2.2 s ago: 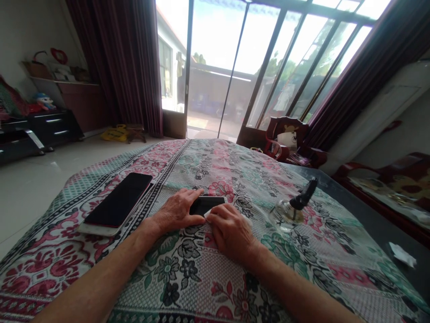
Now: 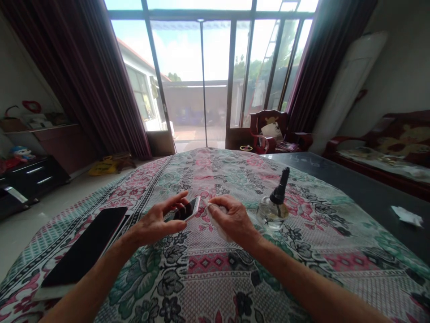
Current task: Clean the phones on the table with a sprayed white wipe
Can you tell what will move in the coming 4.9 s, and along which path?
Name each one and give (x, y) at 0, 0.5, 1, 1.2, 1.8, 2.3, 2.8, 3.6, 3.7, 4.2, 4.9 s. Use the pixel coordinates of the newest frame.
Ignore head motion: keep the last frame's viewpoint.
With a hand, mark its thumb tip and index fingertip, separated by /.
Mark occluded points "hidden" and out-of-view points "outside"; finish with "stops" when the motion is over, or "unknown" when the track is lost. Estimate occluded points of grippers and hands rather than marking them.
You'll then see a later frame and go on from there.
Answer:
white smartphone: (181, 213) (183, 215) (187, 217) (181, 214) (180, 216) (166, 237) (179, 241) (190, 245) (184, 239) (176, 222) (179, 218)
white wipe: (215, 216) (208, 217) (212, 218) (207, 227) (210, 231) (210, 224) (207, 235) (216, 218) (217, 218) (220, 225) (203, 230)
left hand: (184, 221)/(189, 194) (186, 223)/(190, 195) (188, 229)/(193, 197) (186, 223)/(189, 194) (191, 226)/(189, 195) (181, 208)/(165, 196) (164, 243)/(176, 205) (180, 259)/(202, 219) (182, 258)/(198, 213) (184, 238)/(193, 202) (180, 231)/(188, 195)
right hand: (212, 206)/(208, 207) (205, 208)/(200, 207) (208, 206)/(203, 203) (202, 214)/(195, 210) (204, 215)/(199, 214) (208, 211)/(204, 214) (203, 223)/(200, 226) (214, 204)/(212, 206) (214, 205)/(212, 206) (213, 206)/(211, 209) (201, 212)/(195, 211)

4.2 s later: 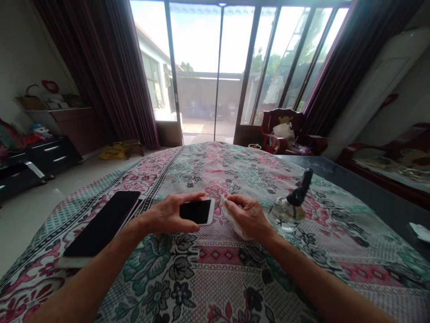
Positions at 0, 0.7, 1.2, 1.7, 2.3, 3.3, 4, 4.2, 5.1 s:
white smartphone: (189, 212) (192, 208) (195, 212) (196, 215) (195, 216) (191, 213) (193, 211) (193, 218) (191, 220)
white wipe: (232, 220) (220, 223) (227, 221) (229, 221) (230, 224) (223, 230) (228, 220) (229, 216) (208, 216)
left hand: (197, 229)/(207, 194) (194, 221)/(203, 187) (197, 226)/(207, 190) (201, 229)/(210, 192) (201, 232)/(210, 193) (202, 227)/(206, 192) (204, 223)/(205, 192) (205, 233)/(209, 196) (172, 234)/(179, 212)
right hand: (226, 201)/(223, 203) (219, 205)/(212, 203) (222, 201)/(217, 200) (224, 200)/(219, 201) (225, 201)/(220, 202) (219, 209)/(213, 210) (226, 200)/(224, 203) (227, 198)/(226, 199) (213, 224)/(206, 222)

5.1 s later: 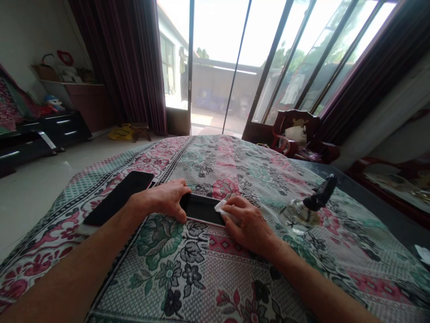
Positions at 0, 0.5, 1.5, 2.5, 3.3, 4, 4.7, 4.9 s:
white smartphone: (202, 209) (201, 208) (196, 208) (215, 208) (217, 210) (215, 208) stops
white wipe: (221, 207) (213, 211) (207, 209) (208, 211) (250, 218) (222, 214) (213, 213) (216, 214)
left hand: (184, 220)/(190, 200) (182, 219)/(190, 199) (179, 218)/(190, 192) (198, 218)/(200, 186) stops
right hand: (227, 216)/(218, 213) (224, 216)/(213, 215) (217, 215)/(203, 213) (213, 217)/(203, 213) (256, 224)/(242, 218) (228, 222)/(219, 220) (212, 221)/(209, 221) (215, 221)/(211, 221)

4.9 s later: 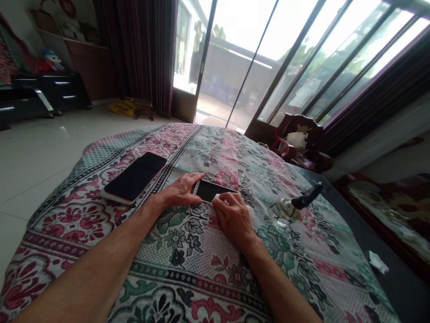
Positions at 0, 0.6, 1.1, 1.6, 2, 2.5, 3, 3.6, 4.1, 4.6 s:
white wipe: (217, 199) (216, 199) (216, 199) (219, 201) (215, 197) (215, 198) (219, 197) (216, 201) (208, 198) (207, 201)
right hand: (216, 205)/(212, 204) (215, 204)/(211, 204) (214, 204)/(211, 204) (217, 205)/(214, 206) (212, 201)/(210, 202) (213, 201)/(210, 202) (221, 200)/(218, 195) (214, 204)/(212, 204) (207, 202)/(204, 203) (207, 206)/(204, 208)

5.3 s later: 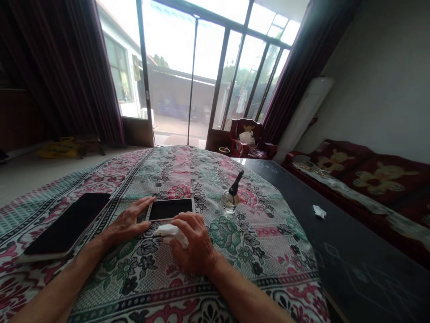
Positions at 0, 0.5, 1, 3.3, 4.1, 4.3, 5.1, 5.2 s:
white smartphone: (171, 210) (171, 209) (171, 209) (171, 209) (171, 209) (171, 209) (177, 206) (178, 203)
white wipe: (172, 233) (183, 231) stops
clear spray bottle with black nozzle: (231, 198) (231, 198) (231, 198) (242, 187) (246, 180) stops
left hand: (149, 220)/(155, 199) (148, 226)/(149, 200) (148, 218)/(152, 196) (247, 199)/(240, 186) (189, 193)/(193, 186) (171, 199)/(179, 191) (158, 213)/(165, 190) (161, 210)/(165, 187)
right hand: (173, 242)/(171, 224) (212, 222)/(209, 221) (247, 203)/(241, 197) (245, 198)/(243, 185) (240, 185)/(250, 177) (244, 187)/(259, 178) (192, 216)/(188, 196) (192, 215)/(189, 195)

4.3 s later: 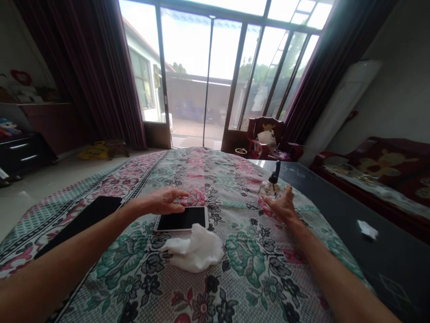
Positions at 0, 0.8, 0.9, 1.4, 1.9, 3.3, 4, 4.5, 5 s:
white smartphone: (182, 219) (188, 215) (189, 212) (194, 208) (238, 196) (242, 196) stops
black smartphone with reddish edge: (84, 222) (84, 222) (84, 222) (84, 222) (84, 222) (84, 222) (89, 221) (96, 215) (185, 208)
left hand: (182, 208)/(190, 198) (167, 223)/(176, 196) (170, 219)/(175, 193) (174, 208)/(173, 193) (171, 208)/(172, 195) (169, 210)/(175, 197) (91, 231)/(85, 213) (93, 227)/(92, 206) (182, 218)/(181, 196)
right hand: (268, 196)/(287, 186) (204, 229)/(201, 204) (204, 228)/(202, 204) (204, 223)/(203, 204) (238, 205)/(246, 198) (238, 202)/(249, 193) (99, 238)/(104, 215) (84, 245)/(100, 212) (201, 238)/(188, 235)

